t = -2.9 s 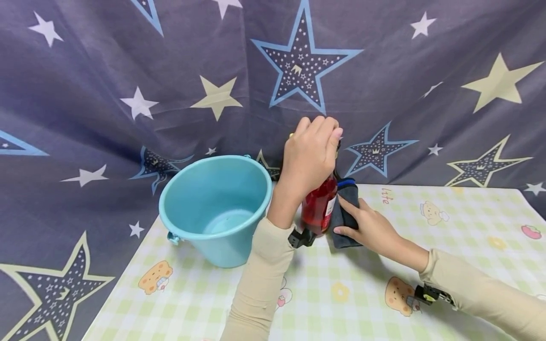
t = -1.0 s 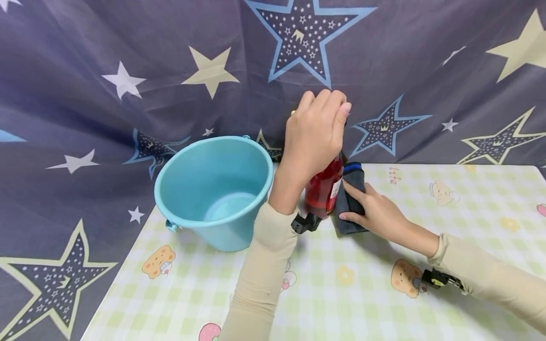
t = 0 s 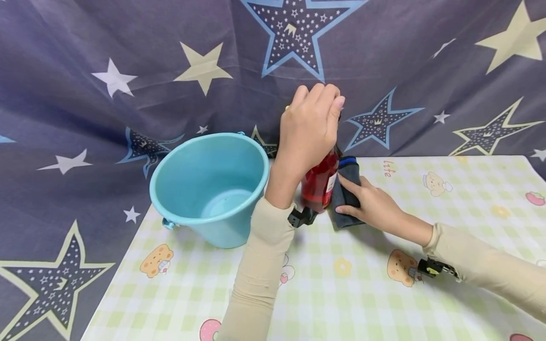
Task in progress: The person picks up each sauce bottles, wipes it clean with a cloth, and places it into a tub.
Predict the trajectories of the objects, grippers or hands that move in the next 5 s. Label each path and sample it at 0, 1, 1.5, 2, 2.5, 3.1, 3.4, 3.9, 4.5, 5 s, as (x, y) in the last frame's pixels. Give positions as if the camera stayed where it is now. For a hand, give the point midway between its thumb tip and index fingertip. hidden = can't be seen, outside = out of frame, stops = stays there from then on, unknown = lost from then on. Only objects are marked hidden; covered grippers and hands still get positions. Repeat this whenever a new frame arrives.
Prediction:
gray and blue folded cloth: (346, 193) (349, 204) (355, 204) (360, 201) (364, 188) (366, 163) (362, 144) (360, 145) (364, 143) (368, 143)
left hand: (332, 102) (331, 103) (331, 103) (329, 101) (328, 101) (327, 102) (328, 102) (322, 108) (326, 110) (327, 118)
right hand: (329, 192) (331, 206) (340, 208) (347, 206) (345, 193) (344, 165) (340, 144) (337, 142) (343, 140) (347, 138)

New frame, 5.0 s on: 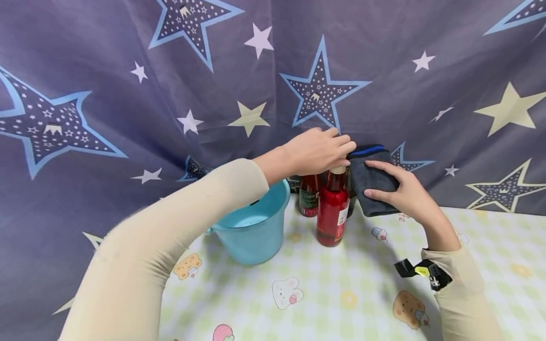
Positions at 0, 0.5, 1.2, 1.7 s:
gray and blue folded cloth: (374, 180) (380, 176) (379, 164) (381, 160)
right hand: (356, 175) (365, 172) (364, 163) (367, 159)

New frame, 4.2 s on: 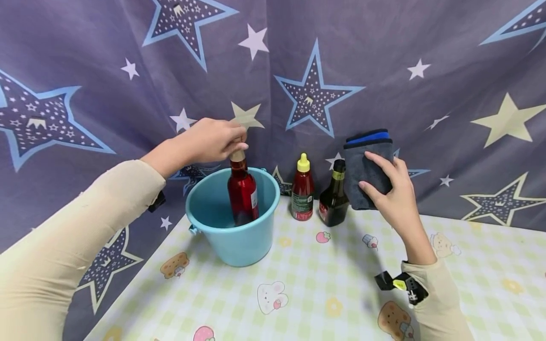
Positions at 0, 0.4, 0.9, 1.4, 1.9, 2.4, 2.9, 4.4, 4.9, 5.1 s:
gray and blue folded cloth: (369, 170) (367, 170) (373, 168) (380, 166) (386, 166) (387, 166) (387, 165) (378, 169) stops
dark sauce bottle with black cap: (334, 199) (334, 199) (334, 199) (334, 199) (334, 199) (339, 203) (339, 202) (340, 208) stops
left hand: (237, 148) (234, 150) (236, 149) (263, 132) (325, 167) (340, 163) (342, 164) (348, 175) stops
right hand: (355, 169) (353, 170) (361, 167) (366, 165) (371, 164) (374, 165) (373, 165) (365, 168) stops

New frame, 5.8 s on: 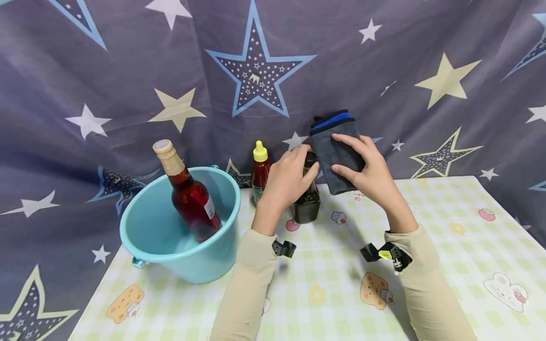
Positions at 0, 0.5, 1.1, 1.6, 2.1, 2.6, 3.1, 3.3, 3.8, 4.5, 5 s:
gray and blue folded cloth: (336, 152) (339, 152) (328, 172) (337, 170) (343, 167) (343, 164) (334, 172) (328, 175) (324, 179) (325, 181) (324, 184)
dark sauce bottle with black cap: (307, 197) (307, 198) (305, 200) (310, 204) (310, 205) (307, 202) (304, 204) (302, 207) (302, 210) stops
left hand: (307, 157) (307, 159) (308, 160) (310, 160) (316, 167) (309, 164) (305, 161) (304, 160) (305, 162) stops
right hand: (326, 152) (329, 145) (317, 162) (325, 163) (333, 157) (335, 155) (324, 162) (317, 166) (314, 170) (313, 174) (310, 179)

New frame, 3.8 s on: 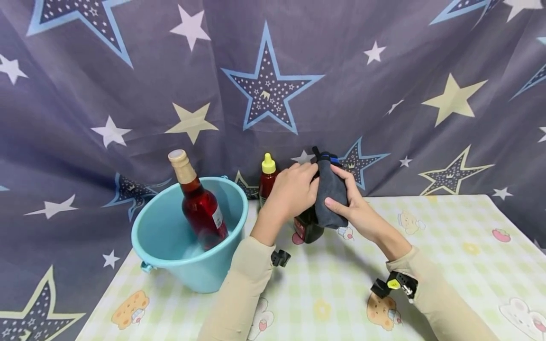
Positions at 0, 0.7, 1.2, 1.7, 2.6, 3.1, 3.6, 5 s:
gray and blue folded cloth: (331, 190) (331, 193) (331, 196) (330, 200) (332, 201) (334, 206) (336, 208) (336, 212)
right hand: (321, 182) (320, 185) (317, 191) (314, 195) (317, 198) (319, 202) (319, 204) (319, 208)

